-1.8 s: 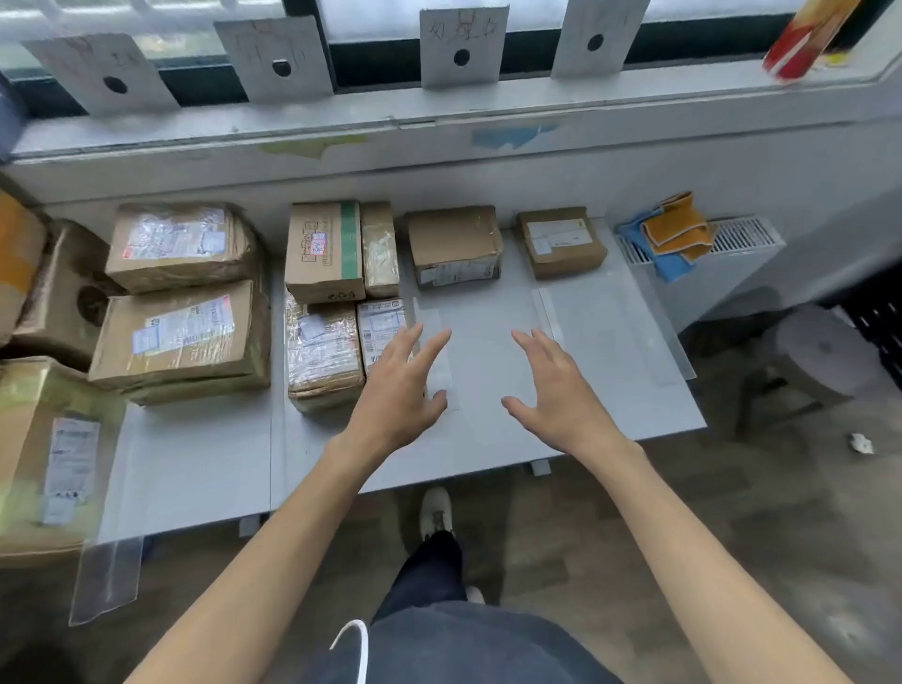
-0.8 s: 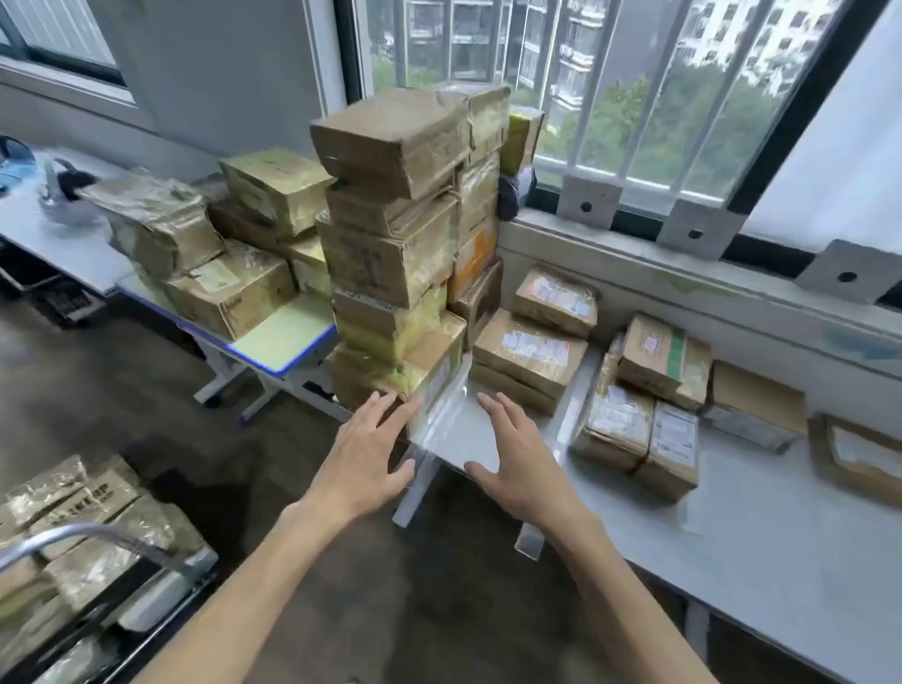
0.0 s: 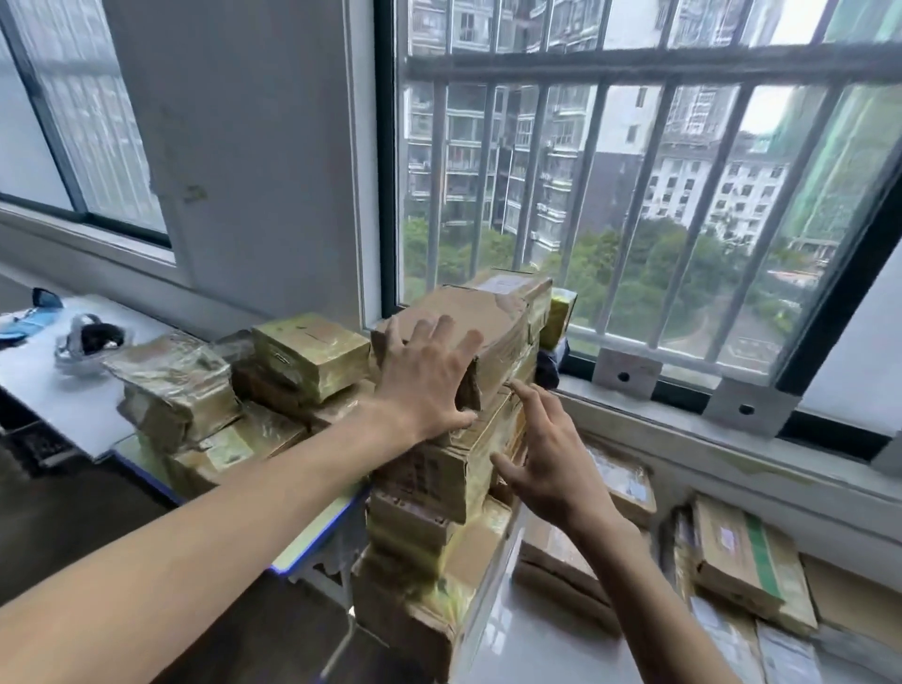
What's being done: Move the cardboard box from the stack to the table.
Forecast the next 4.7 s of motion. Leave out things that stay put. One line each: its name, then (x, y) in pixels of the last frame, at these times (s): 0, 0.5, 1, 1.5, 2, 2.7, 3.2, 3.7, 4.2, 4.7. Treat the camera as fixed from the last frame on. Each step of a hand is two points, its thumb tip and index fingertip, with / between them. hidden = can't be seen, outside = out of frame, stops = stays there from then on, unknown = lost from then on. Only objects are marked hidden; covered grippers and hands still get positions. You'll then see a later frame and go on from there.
flat brown cardboard box with white shipping label: (454, 338) (450, 330) (489, 363) (518, 529) (698, 596) outside outside outside (809, 679) (777, 649)
left hand: (480, 415)/(479, 331) (471, 414)/(503, 333) (425, 402)/(459, 300) (422, 642)/(492, 469) (541, 633)/(649, 523) outside outside outside outside/(781, 650) outside/(756, 635)
right hand: (491, 456)/(511, 378) (518, 442)/(538, 370) (554, 418)/(571, 324) (623, 480)/(624, 463) (825, 573)/(805, 569) outside outside outside outside outside/(849, 664)

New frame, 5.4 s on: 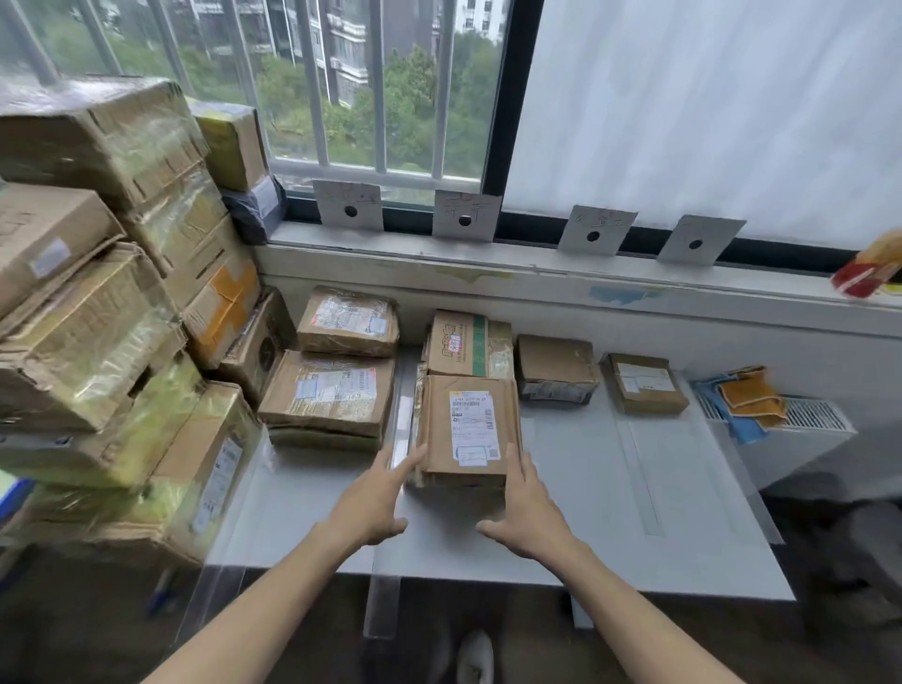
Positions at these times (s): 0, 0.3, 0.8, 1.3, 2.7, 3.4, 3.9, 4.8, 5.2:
taped cardboard box with red-stamped label: (106, 141) (106, 141) (106, 141) (106, 141) (144, 153) (181, 121) (168, 172) (349, 327) (392, 371)
left hand: (401, 517)/(427, 438) (394, 530)/(417, 449) (390, 612)/(417, 514) (80, 574)/(67, 437) (90, 111)/outside (20, 182)/outside outside (248, 385)/(260, 241) (305, 420)/(359, 289)
right hand: (477, 520)/(515, 437) (470, 540)/(501, 447) (487, 613)/(508, 500) (227, 568)/(239, 424) (134, 193)/(129, 82) (174, 176)/outside (182, 257)/(43, 11) (374, 402)/(376, 256) (419, 432)/(418, 305)

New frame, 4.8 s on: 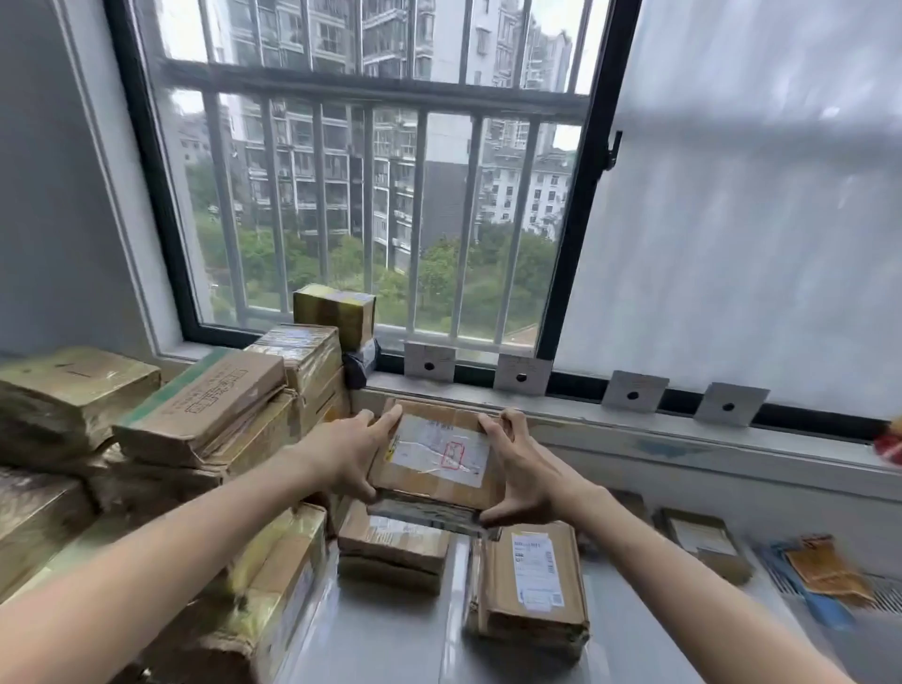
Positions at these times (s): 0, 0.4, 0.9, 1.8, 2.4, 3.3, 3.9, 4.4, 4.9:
taped cardboard box with red-stamped label: (438, 463) (470, 500) (624, 570) (751, 652) (687, 587) (752, 543) (719, 526) (727, 520) (729, 523)
left hand: (380, 501)/(402, 395) (413, 537)/(461, 433) (558, 576)/(617, 489) (724, 671)/(739, 569) (663, 601)/(674, 521) (748, 561)/(736, 491) (716, 543)/(705, 492) (723, 552)/(721, 495) (705, 573)/(699, 518)
right hand: (476, 523)/(480, 410) (506, 557)/(504, 447) (654, 635)/(670, 515) outside/(794, 593) (750, 631)/(720, 535) (814, 573)/(780, 498) (770, 546)/(751, 498) (793, 563)/(775, 503) (794, 573)/(756, 513)

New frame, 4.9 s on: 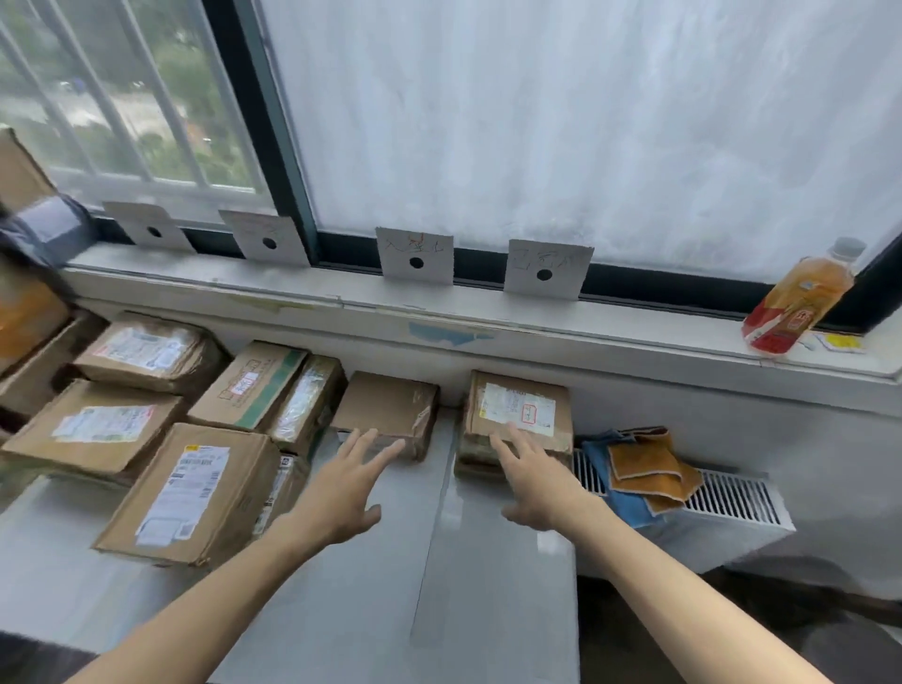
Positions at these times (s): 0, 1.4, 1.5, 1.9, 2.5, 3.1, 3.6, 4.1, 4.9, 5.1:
small printed cardboard box with green stripe: hidden outside outside outside outside outside outside outside (91, 564) (181, 520)
left hand: (382, 500)/(402, 432) outside outside outside outside outside outside outside outside/(41, 497) (86, 547)/(143, 453)
right hand: (507, 498)/(492, 422) outside outside outside outside outside outside outside (54, 663)/(87, 515) (157, 597)/(185, 467)

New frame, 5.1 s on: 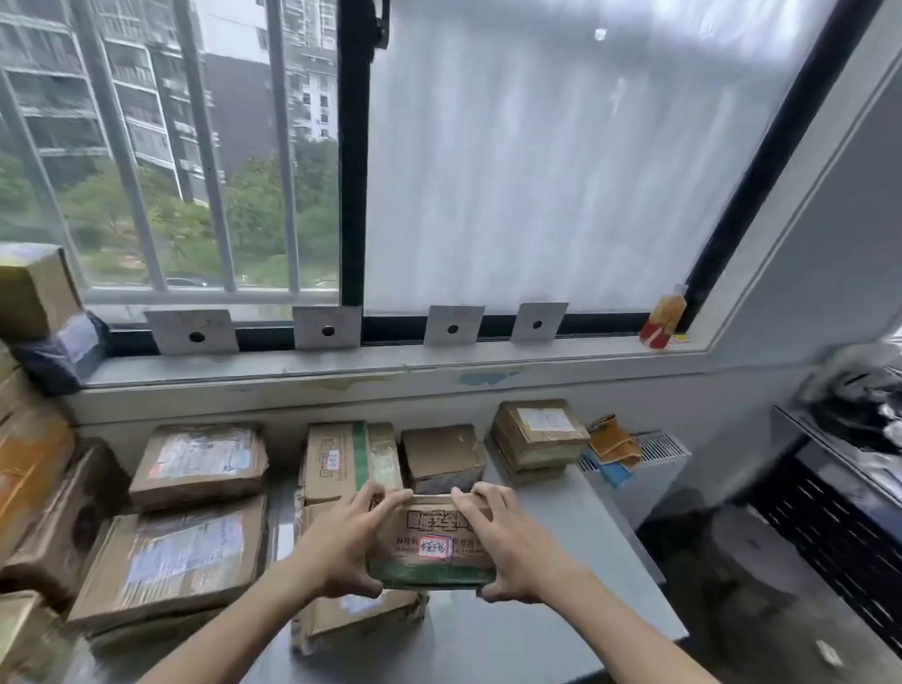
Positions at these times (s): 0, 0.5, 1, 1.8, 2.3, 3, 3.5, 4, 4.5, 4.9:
small printed cardboard box with green stripe: (431, 543) (468, 486) (460, 440) (450, 435) stops
left hand: (388, 582)/(415, 485) (437, 509)/(454, 438) (434, 463)/(439, 414) (436, 488)/(437, 446) (427, 486)/(419, 436) outside unknown
right hand: (474, 586)/(457, 481) (501, 519)/(486, 440) (489, 461)/(475, 410) (489, 463)/(481, 429) (502, 470)/(481, 427) outside outside outside outside outside

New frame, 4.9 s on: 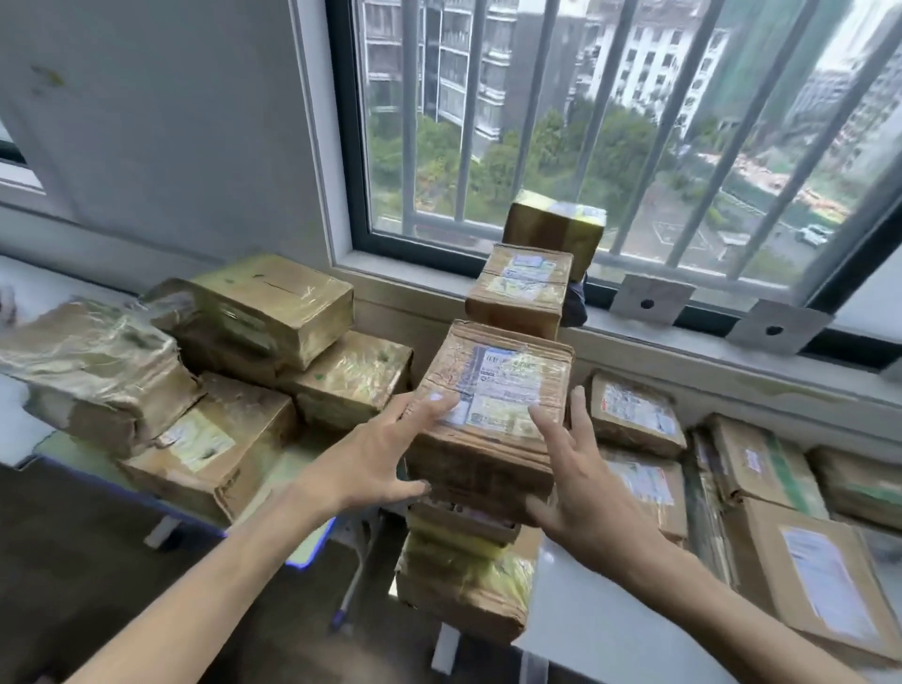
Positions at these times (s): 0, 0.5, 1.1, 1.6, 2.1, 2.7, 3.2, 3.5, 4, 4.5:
large worn cardboard box with blue and yellow label: (489, 412) (575, 448) (877, 612) outside outside outside outside outside outside outside
left hand: (429, 487)/(458, 397) (504, 513)/(565, 438) outside outside outside outside outside outside outside outside
right hand: (519, 496)/(530, 400) (635, 547)/(641, 455) outside outside outside outside outside outside outside outside

